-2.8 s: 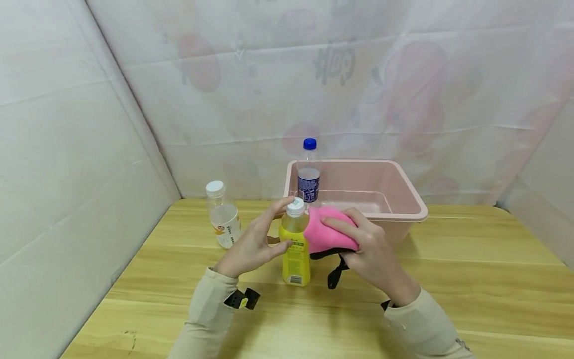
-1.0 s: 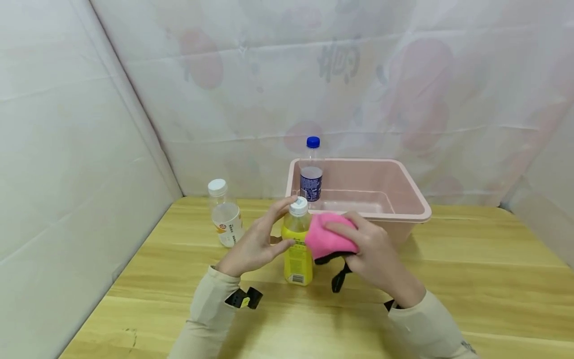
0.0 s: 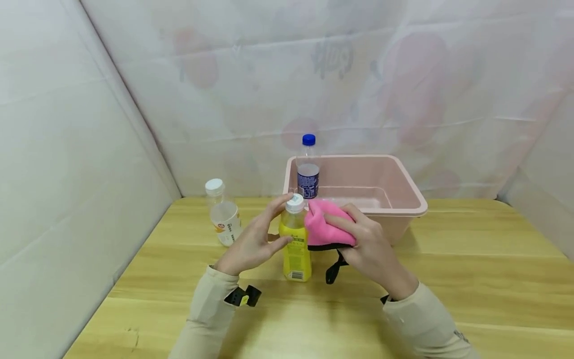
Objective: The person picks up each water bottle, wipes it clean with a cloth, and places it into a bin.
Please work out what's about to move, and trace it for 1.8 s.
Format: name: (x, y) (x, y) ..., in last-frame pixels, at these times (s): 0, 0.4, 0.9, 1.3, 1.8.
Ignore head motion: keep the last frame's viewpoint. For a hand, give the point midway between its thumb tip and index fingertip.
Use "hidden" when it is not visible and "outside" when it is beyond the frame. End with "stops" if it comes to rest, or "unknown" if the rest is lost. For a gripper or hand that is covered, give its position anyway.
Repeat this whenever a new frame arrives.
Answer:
pink cloth with black trim: (327, 225) (324, 243) (323, 266) (327, 241) (329, 223)
right hand: (344, 230) (343, 248) (340, 264) (343, 244) (342, 227)

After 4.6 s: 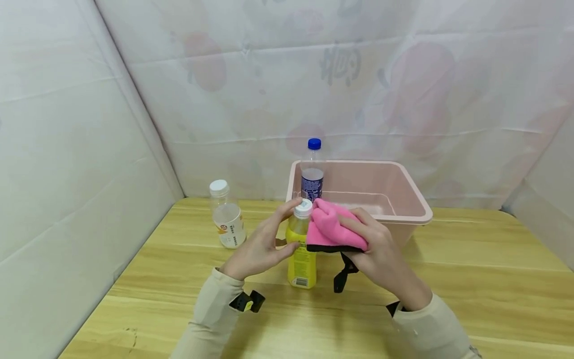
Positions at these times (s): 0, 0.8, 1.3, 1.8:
pink cloth with black trim: (334, 227) (325, 279) (332, 258) (335, 233)
right hand: (347, 233) (348, 282) (350, 260) (352, 235)

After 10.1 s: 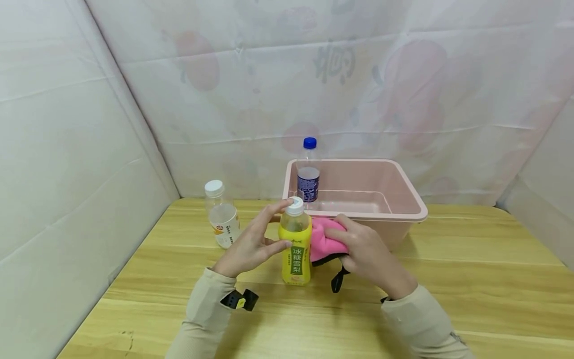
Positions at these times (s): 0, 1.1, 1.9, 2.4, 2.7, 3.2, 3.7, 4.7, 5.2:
pink cloth with black trim: (327, 239) (323, 258) (329, 228) (323, 248) (321, 275) (322, 268) (329, 229) (324, 252) (322, 274)
right hand: (346, 246) (341, 257) (345, 231) (343, 253) (335, 271) (338, 264) (343, 231) (340, 254) (336, 271)

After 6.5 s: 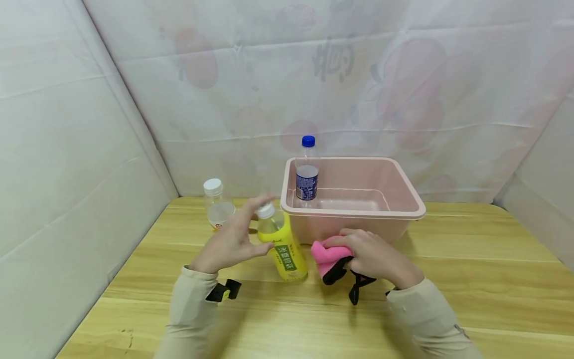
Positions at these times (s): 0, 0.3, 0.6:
yellow-labeled bottle with white cap: (282, 244) (272, 242) (266, 222)
left hand: (280, 222) (254, 226) (233, 219)

